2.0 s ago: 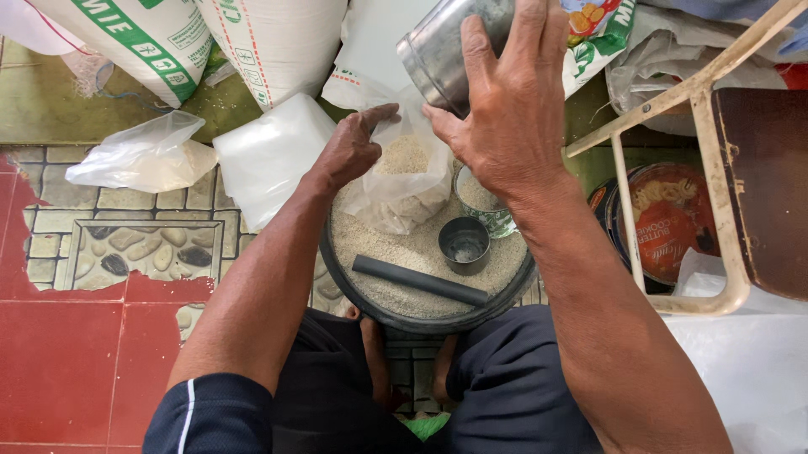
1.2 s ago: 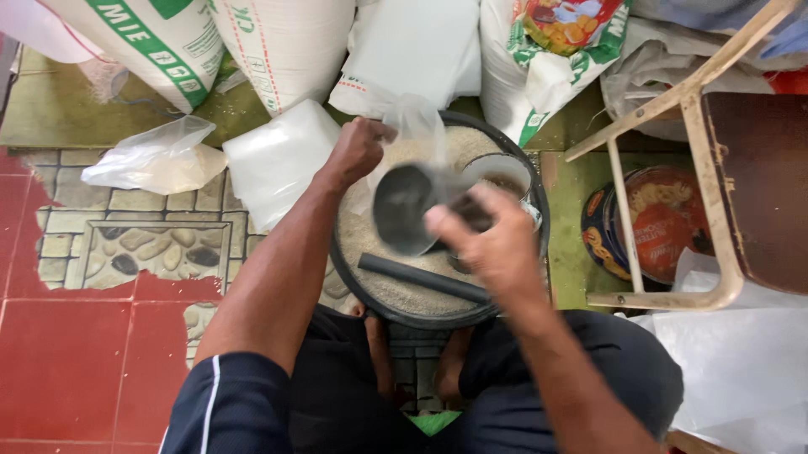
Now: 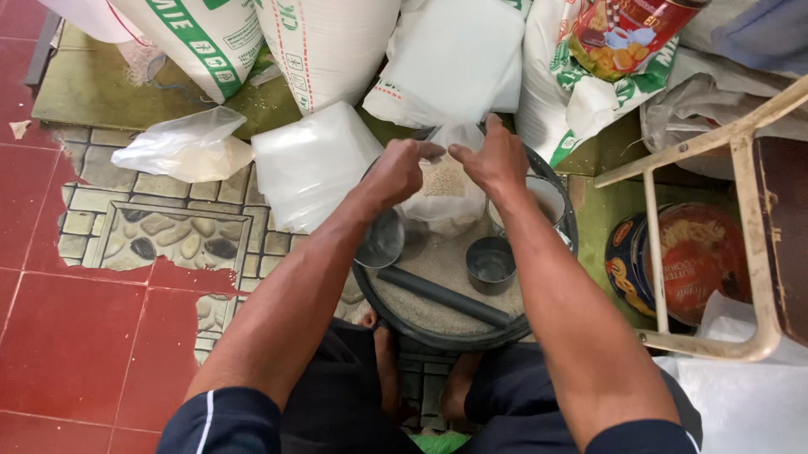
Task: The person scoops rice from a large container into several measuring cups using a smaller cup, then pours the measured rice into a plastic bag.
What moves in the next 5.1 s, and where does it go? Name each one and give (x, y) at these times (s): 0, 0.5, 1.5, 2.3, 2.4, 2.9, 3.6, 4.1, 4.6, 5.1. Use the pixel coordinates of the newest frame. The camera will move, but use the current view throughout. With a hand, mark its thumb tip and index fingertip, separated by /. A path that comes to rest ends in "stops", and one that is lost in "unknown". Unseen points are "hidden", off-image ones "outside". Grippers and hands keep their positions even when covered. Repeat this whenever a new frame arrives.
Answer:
large steel measuring cup: (384, 236) (384, 236) (384, 236) (384, 236) (384, 236) (384, 236) (423, 258) (447, 252) stops
clear plastic bag of rice: (444, 187) (451, 188) (471, 183) (464, 172) (465, 171) (472, 151) (462, 145) (468, 144) (468, 129) (458, 147)
left hand: (417, 165)/(445, 156) (414, 200)/(404, 202) (407, 162)/(405, 187) (416, 167)/(399, 195) (406, 160)/(396, 188) (393, 106)/(406, 105) (401, 246)/(400, 264) (449, 200)/(421, 162) (395, 122)/(406, 139) (402, 135)/(394, 57)
right hand: (454, 146)/(490, 118) (488, 153)/(482, 154) (531, 130)/(550, 158) (531, 104)/(540, 121) (540, 108)/(546, 126) (571, 83)/(584, 125) (568, 88)/(586, 125) (567, 90)/(581, 129) (590, 44)/(603, 105) (562, 85)/(582, 117)

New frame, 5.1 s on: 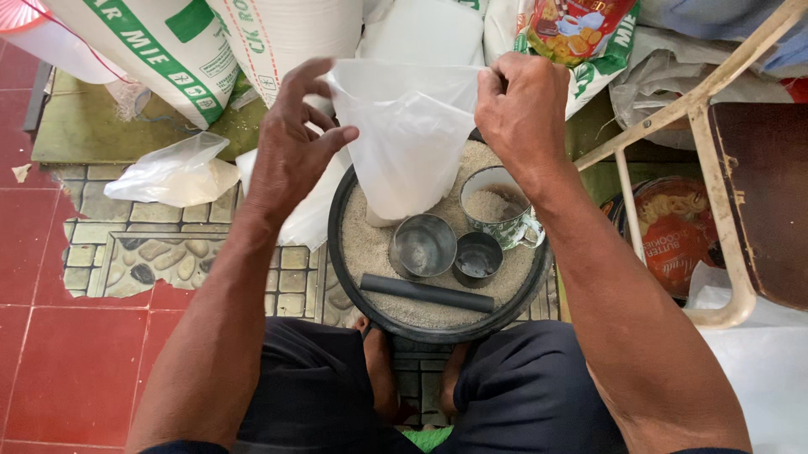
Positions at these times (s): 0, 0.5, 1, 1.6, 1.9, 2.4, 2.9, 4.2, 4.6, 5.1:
clear plastic bag of rice: (407, 141) (407, 142) (400, 137) (396, 154) (388, 143) (390, 141) (408, 171) (395, 139) (422, 182) (449, 175)
left hand: (350, 135)/(327, 63) (348, 128)/(332, 140) (316, 119)/(301, 117) (391, 177)/(371, 168) (366, 161)/(375, 178) (358, 154)/(363, 172) (380, 171)/(355, 141) (387, 130)/(373, 163) (402, 161)/(401, 192) (448, 151)/(432, 185)
right hand: (494, 72)/(515, 100) (500, 62)/(502, 96) (479, 141)/(485, 107) (432, 172)/(424, 139) (446, 133)/(458, 154) (454, 131)/(458, 148) (466, 154)/(463, 144) (481, 111)/(453, 151) (488, 180)/(430, 155) (492, 168)/(443, 143)

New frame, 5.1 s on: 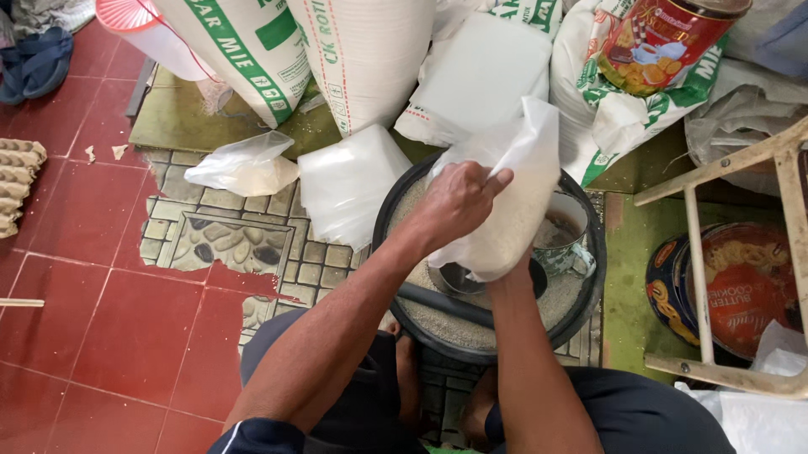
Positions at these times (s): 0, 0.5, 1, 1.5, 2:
clear plastic bag of rice: (502, 195) (480, 184) (474, 177) (344, 160) (230, 226)
left hand: (506, 172)/(484, 203) (484, 155)/(475, 184) (463, 147)/(457, 174) (338, 128)/(330, 160) (204, 206)/(192, 237)
right hand: (549, 194)/(500, 163) (536, 185)/(479, 165) (520, 186)/(475, 177) (491, 199)/(490, 212) (662, 195)/(652, 227)

